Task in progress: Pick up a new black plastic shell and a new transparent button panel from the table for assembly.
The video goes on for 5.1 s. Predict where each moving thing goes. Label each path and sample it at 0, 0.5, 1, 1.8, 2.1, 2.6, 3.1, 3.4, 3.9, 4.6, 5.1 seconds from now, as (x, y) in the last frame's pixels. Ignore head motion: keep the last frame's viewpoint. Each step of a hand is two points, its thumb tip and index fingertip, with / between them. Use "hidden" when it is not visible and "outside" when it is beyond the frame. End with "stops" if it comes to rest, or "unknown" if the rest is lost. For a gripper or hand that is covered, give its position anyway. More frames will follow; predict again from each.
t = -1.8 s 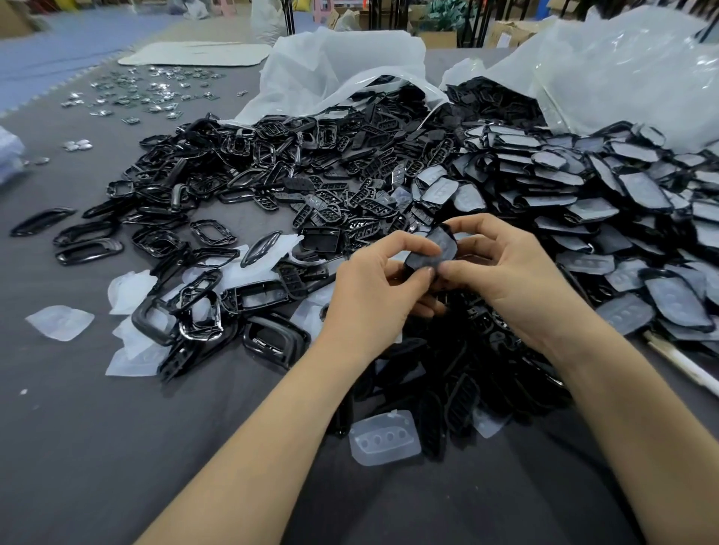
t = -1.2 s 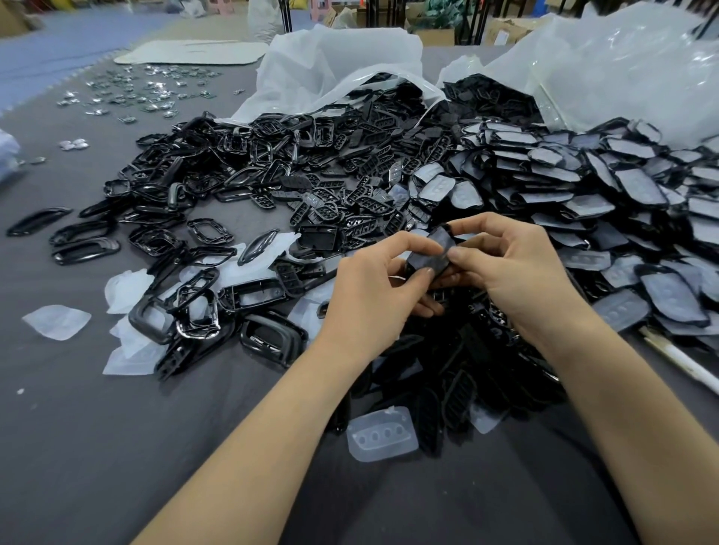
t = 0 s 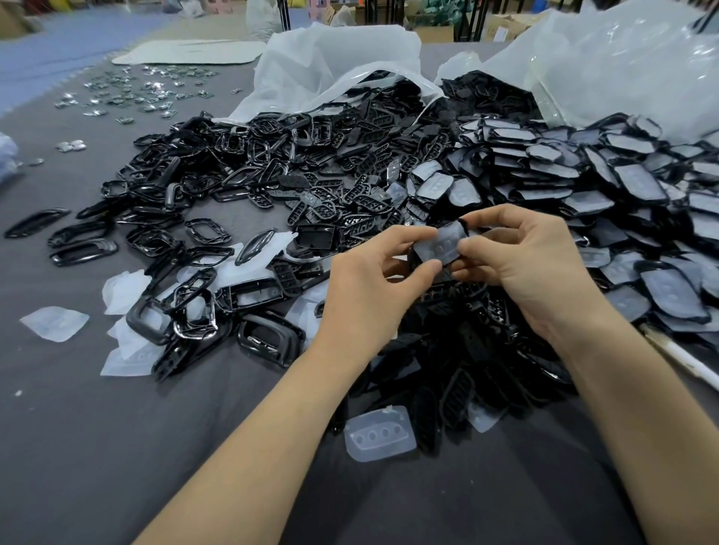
black key shell with translucent panel: (442, 244) (431, 253) (435, 260) (447, 251) (445, 237) (445, 234) (443, 234) (462, 211) (454, 219) (465, 238) (469, 250)
left hand: (436, 266)/(439, 235) (420, 254)/(434, 252) (426, 260)/(441, 253) (427, 259)/(451, 230) (425, 246)/(440, 228) (412, 231)/(438, 235) (418, 235)/(443, 236) (416, 242)/(432, 229) (430, 243)/(441, 224) (438, 259)/(455, 244) (437, 270)/(460, 262)
right hand: (455, 243)/(457, 225) (445, 239)/(443, 229) (445, 240)/(446, 244) (458, 222)/(456, 233) (474, 219)/(467, 228) (481, 207)/(472, 232) (476, 206)/(468, 227) (501, 189)/(479, 201) (492, 196)/(476, 206) (475, 222)/(461, 215) (471, 245)/(471, 230)

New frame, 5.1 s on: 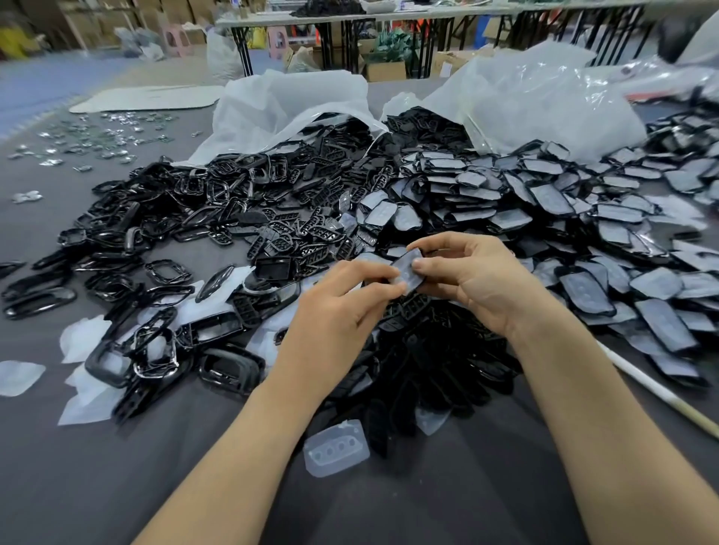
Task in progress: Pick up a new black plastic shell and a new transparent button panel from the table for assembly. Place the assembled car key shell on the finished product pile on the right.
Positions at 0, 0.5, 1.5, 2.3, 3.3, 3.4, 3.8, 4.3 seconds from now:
black key shell with translucent panel: (407, 271) (391, 286) (384, 298) (396, 304) hidden hidden hidden hidden
translucent button panel: hidden hidden hidden hidden (337, 280) (337, 277) (326, 272) (315, 278)
left hand: (380, 291)/(399, 283) (383, 285)/(393, 280) (382, 295)/(376, 303) (377, 297)/(407, 286) (342, 300)/(337, 285) (337, 290)/(330, 290) (331, 280)/(312, 219) (393, 326)/(393, 311)
right hand: (409, 266)/(407, 253) (396, 275)/(391, 259) (392, 286)/(380, 283) (397, 283)/(394, 284) (566, 233)/(561, 234) (473, 285)/(473, 282) (456, 341)/(444, 327) (433, 279)/(434, 275)

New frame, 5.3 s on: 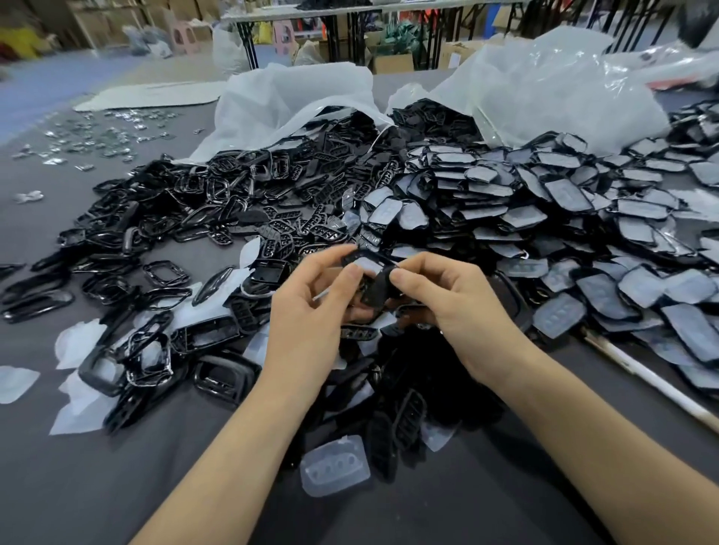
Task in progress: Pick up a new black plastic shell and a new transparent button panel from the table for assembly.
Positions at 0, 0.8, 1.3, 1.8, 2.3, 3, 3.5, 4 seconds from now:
glossy black key shell frame: (357, 276) (352, 293) (364, 278) (378, 287) (373, 287) (377, 288) (381, 286) (384, 293)
black button insert: (380, 288) (387, 297) (401, 292) (401, 279) (405, 277) (413, 268) (398, 274) (387, 285)
left hand: (355, 265)/(359, 246) (363, 265)/(359, 250) (368, 278)/(359, 232) (361, 287)/(379, 258) (360, 285)/(367, 248) (361, 286)/(367, 246) (365, 286)/(369, 249) (372, 288)/(383, 255)
right hand: (387, 273)/(389, 286) (386, 291)/(397, 289) (405, 279)/(433, 275) (403, 281)/(406, 252) (410, 272)/(412, 260) (414, 271)/(416, 244) (400, 284)/(401, 266) (391, 292)/(389, 287)

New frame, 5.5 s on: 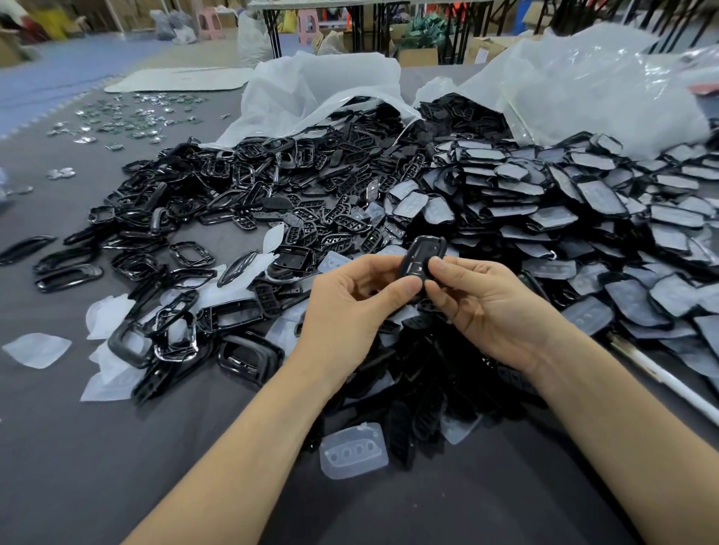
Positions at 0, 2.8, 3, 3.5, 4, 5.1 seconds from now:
glossy black key shell frame: (420, 263) (353, 279) (365, 272) (380, 285) (391, 292) (409, 295)
black button insert: (422, 257) hidden hidden (382, 283) (394, 284) hidden
translucent button panel: hidden (278, 190) (391, 203) (419, 263) (413, 294) (412, 296)
left hand: (418, 284)/(419, 261) (370, 274)/(380, 262) (367, 271)/(377, 233) (373, 262)/(399, 252) (383, 279)/(408, 257) (397, 294)/(424, 264)
right hand: (431, 261)/(411, 265) (291, 165)/(282, 173) (406, 193)/(404, 185) (436, 257)/(433, 244) (414, 276)/(418, 269) (411, 276)/(420, 273)

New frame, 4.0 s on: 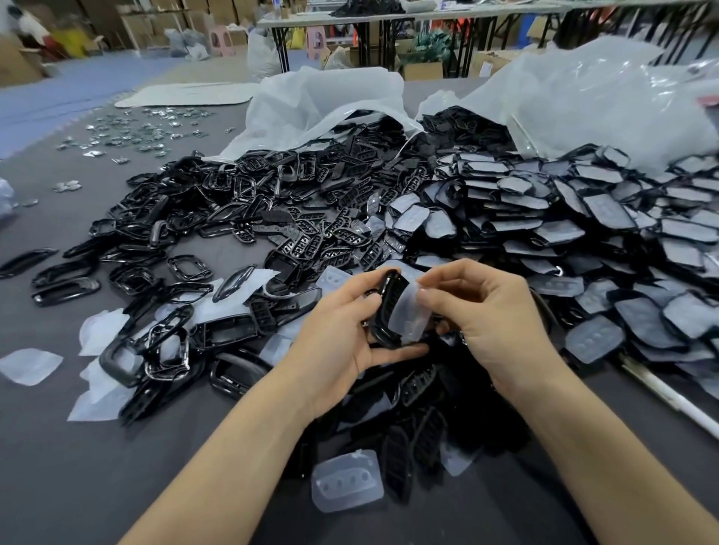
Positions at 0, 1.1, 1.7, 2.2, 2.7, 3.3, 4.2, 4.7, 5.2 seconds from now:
glossy black key shell frame: (389, 309) (407, 313) (411, 313) (412, 313) (413, 312) (415, 311) (416, 307) (417, 308) (438, 312)
translucent button panel: (411, 312) (410, 314) (413, 313) (414, 313) (414, 313) (416, 310) (419, 306) (419, 312) (443, 317)
left hand: (380, 296)/(407, 274) (395, 312)/(423, 281) (405, 323)/(429, 279) (411, 327)/(432, 276) (421, 320)/(436, 278) (420, 323)/(439, 278) (409, 308)/(423, 257) (411, 313)/(420, 261) (419, 338)/(449, 284)
right hand: (412, 294)/(416, 287) (410, 293)/(418, 290) (407, 290)/(415, 291) (414, 292)/(422, 284) (415, 293)/(426, 280) (416, 289)/(428, 279) (438, 267)/(416, 273) (423, 292)/(421, 287) (445, 292)/(439, 289)

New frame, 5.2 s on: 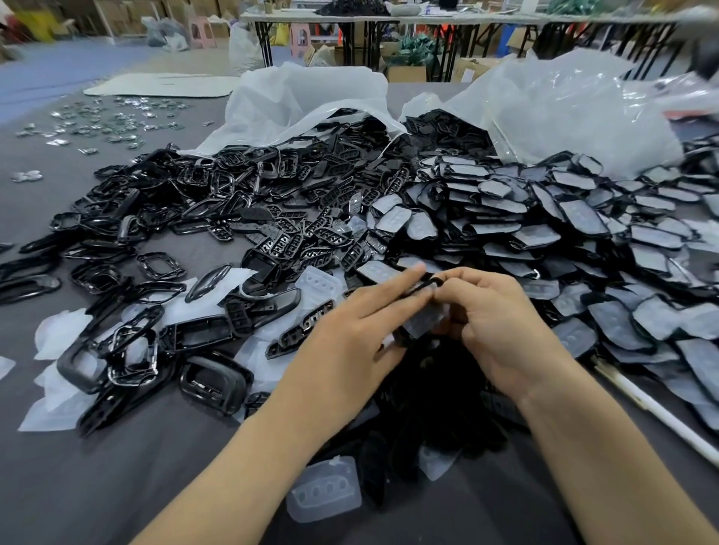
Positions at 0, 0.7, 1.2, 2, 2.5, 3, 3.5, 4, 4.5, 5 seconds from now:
glossy black key shell frame: (419, 314) (391, 278) (391, 280) (394, 295) (402, 308) (395, 302) (384, 298) (384, 288) (387, 279) (388, 280)
black button insert: hidden (397, 277) (398, 279) hidden hidden hidden (386, 293) hidden hidden hidden
translucent button panel: (424, 319) hidden hidden (413, 281) (406, 309) (401, 309) (411, 298) (397, 310) (391, 299) (396, 291)
left hand: (399, 340)/(430, 286) (377, 281)/(405, 277) (375, 273)/(413, 277) (392, 305)/(412, 267) (377, 302)/(398, 261) (383, 310)/(394, 262) (375, 304)/(382, 260) (394, 297)/(391, 262) (388, 296)/(390, 257) (400, 291)/(401, 260)
right hand: (426, 294)/(420, 290) (428, 275)/(405, 273) (428, 269)/(425, 284) (431, 261)/(404, 262) (408, 285)/(407, 267) (399, 306)/(403, 264) (408, 285)/(404, 277) (390, 292)/(398, 289) (388, 280)/(398, 277) (404, 271)/(409, 268)

